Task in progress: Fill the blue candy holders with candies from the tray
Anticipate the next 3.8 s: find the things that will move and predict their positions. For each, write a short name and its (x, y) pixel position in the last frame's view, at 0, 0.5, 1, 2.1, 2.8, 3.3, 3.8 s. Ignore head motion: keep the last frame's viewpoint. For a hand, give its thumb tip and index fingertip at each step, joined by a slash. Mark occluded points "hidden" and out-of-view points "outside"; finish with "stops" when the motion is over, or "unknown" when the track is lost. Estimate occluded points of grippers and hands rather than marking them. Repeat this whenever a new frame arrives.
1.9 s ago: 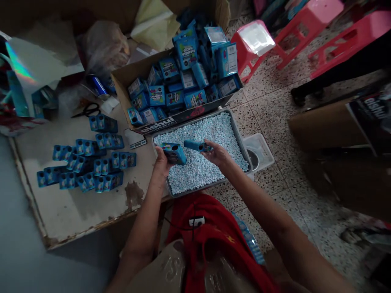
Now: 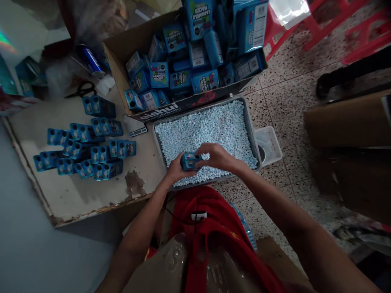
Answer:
blue candy holder: (190, 164) (178, 163) (203, 146) (192, 145) (188, 140) (197, 144) (195, 143)
blue candy holder: (191, 157) (176, 155) (203, 137) (190, 138) (184, 133) (190, 138) (190, 134)
left hand: (197, 173)/(188, 158) (184, 168)/(178, 154) (208, 155)/(204, 138) (198, 150)/(189, 135) (195, 146)/(182, 133) (204, 145)/(191, 135) (202, 149)/(189, 132)
right hand: (195, 159)/(194, 154) (197, 130)/(192, 126) (211, 126)/(207, 128) (227, 118)/(209, 127) (216, 137)/(205, 138) (210, 152)/(218, 145) (219, 135)/(213, 135)

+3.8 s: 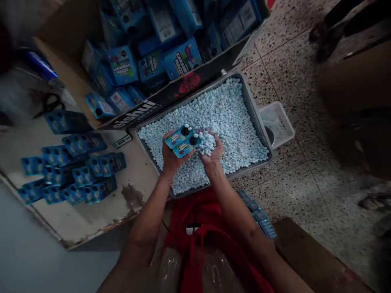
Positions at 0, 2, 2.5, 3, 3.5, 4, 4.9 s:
blue candy holder: (186, 146) (183, 153) (185, 156) (184, 152) (186, 160) (180, 156) (179, 149)
blue candy holder: (178, 136) (178, 144) (181, 149) (176, 143) (182, 149) (173, 149) (173, 141)
left hand: (196, 152)/(177, 133) (184, 164)/(172, 142) (186, 164)/(173, 146) (185, 165)/(172, 144) (188, 169)/(177, 145) (177, 163)/(168, 146) (178, 158)/(169, 141)
right hand: (215, 130)/(208, 130) (209, 130)/(200, 134) (203, 138)/(188, 142) (191, 157)/(187, 145) (184, 162)/(182, 146) (194, 147)/(189, 132) (188, 141)/(183, 157)

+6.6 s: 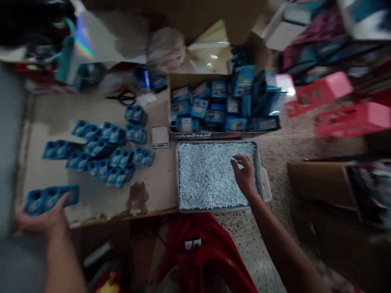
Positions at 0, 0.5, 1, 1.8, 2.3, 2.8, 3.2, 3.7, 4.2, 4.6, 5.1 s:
blue candy holder: hidden hidden (205, 105) (223, 153) (230, 162) (231, 171) (225, 165) (227, 176) (195, 163) (195, 162) (205, 167)
blue candy holder: hidden (235, 124) (240, 118) (238, 155) (242, 166) (240, 171) (232, 158) (226, 166) (195, 154) (196, 153) (209, 162)
right hand: (234, 160)/(233, 159) (229, 122)/(247, 114) (247, 118)/(250, 109) (244, 152)/(244, 157) (242, 159)/(247, 165) (237, 162)/(238, 168) (238, 170)/(236, 160) (240, 176)/(232, 166) (219, 155)/(213, 150) (210, 157)/(207, 156) (227, 181)/(230, 173)

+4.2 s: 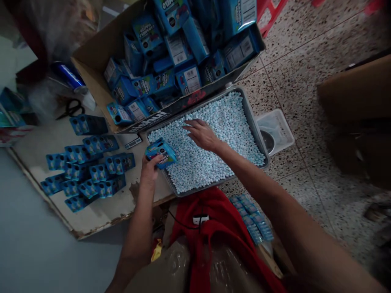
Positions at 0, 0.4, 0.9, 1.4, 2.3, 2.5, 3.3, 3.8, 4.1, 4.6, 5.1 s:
blue candy holder: (162, 158) (166, 154) (179, 156) (201, 159) (186, 156) (189, 157) (181, 144) (189, 132) (200, 132) (182, 144) (184, 155)
blue candy holder: (158, 148) (163, 145) (182, 148) (206, 150) (186, 149) (188, 149) (174, 138) (181, 129) (191, 126) (174, 137) (181, 146)
left hand: (164, 156)/(158, 153) (168, 154)/(163, 147) (180, 163)/(180, 139) (202, 168)/(205, 140) (192, 161)/(184, 144) (194, 160)/(185, 144) (187, 146)/(169, 137) (195, 134)/(179, 129) (205, 134)/(189, 126) (188, 150)/(168, 136) (191, 160)/(179, 143)
right hand: (187, 136)/(182, 132) (183, 140)/(183, 139) (212, 159)/(215, 147) unknown

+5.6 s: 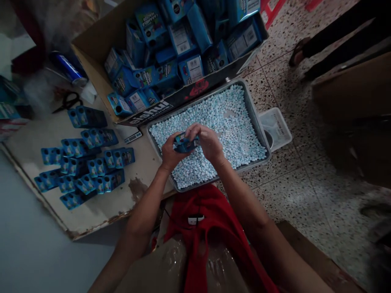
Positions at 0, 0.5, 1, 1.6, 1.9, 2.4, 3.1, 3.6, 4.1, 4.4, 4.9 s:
blue candy holder: (185, 146) (183, 138) (197, 134) (182, 152) (185, 148) (186, 151) (176, 164) (172, 160) (176, 158) (163, 164) (78, 219)
blue candy holder: (182, 139) (174, 133) (189, 125) (180, 145) (182, 140) (181, 142) (174, 154) (165, 153) (169, 151) (153, 162) (65, 229)
left hand: (191, 150)/(179, 134) (190, 139)/(172, 134) (205, 139)/(185, 127) (188, 157)/(181, 139) (189, 151)/(177, 134) (188, 160)/(177, 139) (179, 166)/(174, 148) (174, 164)/(165, 147) (176, 163)/(167, 145) (168, 170)/(151, 158) (82, 209)/(64, 219)
right hand: (200, 133)/(189, 142) (213, 153)/(216, 145) unknown

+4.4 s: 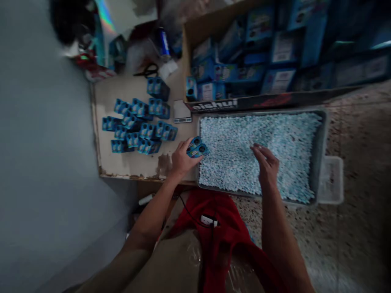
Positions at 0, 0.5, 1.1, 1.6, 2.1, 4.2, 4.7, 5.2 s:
blue candy holder: (199, 151) (115, 159) (125, 149) stops
blue candy holder: (194, 144) (106, 161) (121, 148) stops
blue candy holder: hidden (297, 36) (305, 37) (292, 85) (290, 124) (268, 144) (242, 136) (243, 141)
blue candy holder: hidden hidden (221, 18) (253, 23) (258, 43) (264, 152) (245, 145) (244, 148)
left hand: (201, 157)/(193, 139) (121, 153)/(107, 153) (162, 83)/(163, 74) (237, 48)/(251, 28) (248, 64)/(255, 34) (259, 163)/(257, 147) (234, 153)/(239, 134) (238, 156)/(240, 136)
right hand: (253, 150)/(249, 148) (251, 124)/(256, 117) (294, 48)/(306, 44) (276, 101)/(285, 94) (281, 135)/(291, 128) (271, 140)/(265, 139) (311, 132)/(293, 132) (316, 133)/(288, 130)

